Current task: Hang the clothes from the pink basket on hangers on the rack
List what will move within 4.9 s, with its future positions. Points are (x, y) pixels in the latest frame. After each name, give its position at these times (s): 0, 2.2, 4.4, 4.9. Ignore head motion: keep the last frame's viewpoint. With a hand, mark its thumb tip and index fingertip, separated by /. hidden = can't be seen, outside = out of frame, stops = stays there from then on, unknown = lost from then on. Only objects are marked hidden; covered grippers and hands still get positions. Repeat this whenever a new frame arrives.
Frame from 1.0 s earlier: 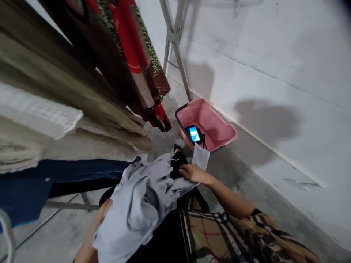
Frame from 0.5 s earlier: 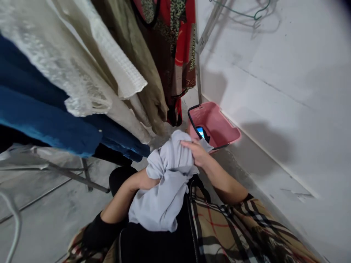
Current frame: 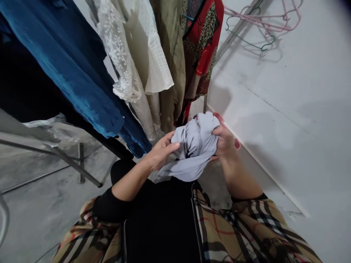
light gray shirt: (193, 146) (189, 148) (173, 153) (177, 156)
pale pink wire hanger: hidden hidden (264, 47) (192, 149)
left hand: (180, 144)/(184, 133) (177, 158)/(172, 142) (173, 142)/(175, 141) (177, 145)/(181, 145)
right hand: (209, 128)/(194, 125) (198, 133)/(195, 129) (238, 103)/(235, 104) (190, 157)/(191, 152)

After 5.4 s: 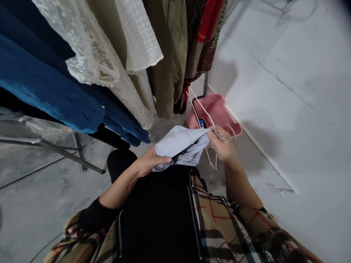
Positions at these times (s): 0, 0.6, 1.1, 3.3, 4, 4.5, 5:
light gray shirt: (181, 146) (171, 146) (166, 143) (184, 122) (180, 141) (168, 141) (162, 144)
pale pink wire hanger: (210, 126) (206, 159) (204, 153) hidden (210, 133) (188, 123) (177, 126)
left hand: (173, 159)/(173, 148) (158, 138)/(165, 137) (151, 135)/(158, 133) (199, 176)/(209, 159) (172, 130)/(173, 126) (150, 133)/(154, 128) (142, 139)/(148, 136)
right hand: (207, 132)/(206, 134) (220, 157)/(215, 163) (214, 153)/(208, 159) unknown

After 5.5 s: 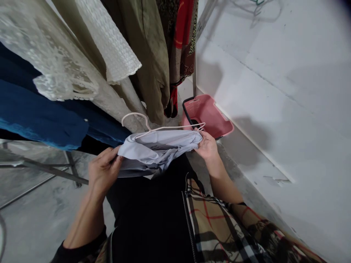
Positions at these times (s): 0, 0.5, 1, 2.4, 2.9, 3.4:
light gray shirt: (156, 151) (152, 153) (154, 155) (133, 133) (134, 151) (140, 159)
pale pink wire hanger: (154, 130) (143, 137) (146, 145) (22, 125) (84, 127) (122, 136)
left hand: (122, 152)/(126, 148) (114, 158)/(117, 150) (118, 164)/(124, 159) (53, 149)/(48, 151) (64, 151)/(68, 140) (71, 146)/(84, 126)
right hand: (200, 130)/(196, 130) (197, 135)/(195, 132) (193, 131)/(192, 125) (202, 116)/(194, 114) (184, 126)/(184, 127) (196, 130)/(201, 139)

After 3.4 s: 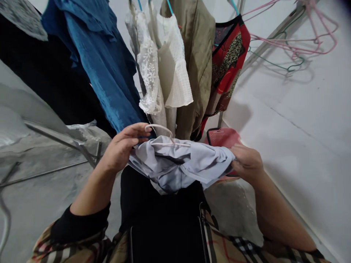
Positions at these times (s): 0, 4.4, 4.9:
light gray shirt: (178, 162) (231, 75) (212, 96)
pale pink wire hanger: (171, 142) outside hidden
left hand: (145, 139)/(152, 129) (169, 175)/(171, 172) (173, 177)/(173, 173)
right hand: (226, 154)/(229, 163) (206, 146)/(204, 146) (198, 154)/(196, 155)

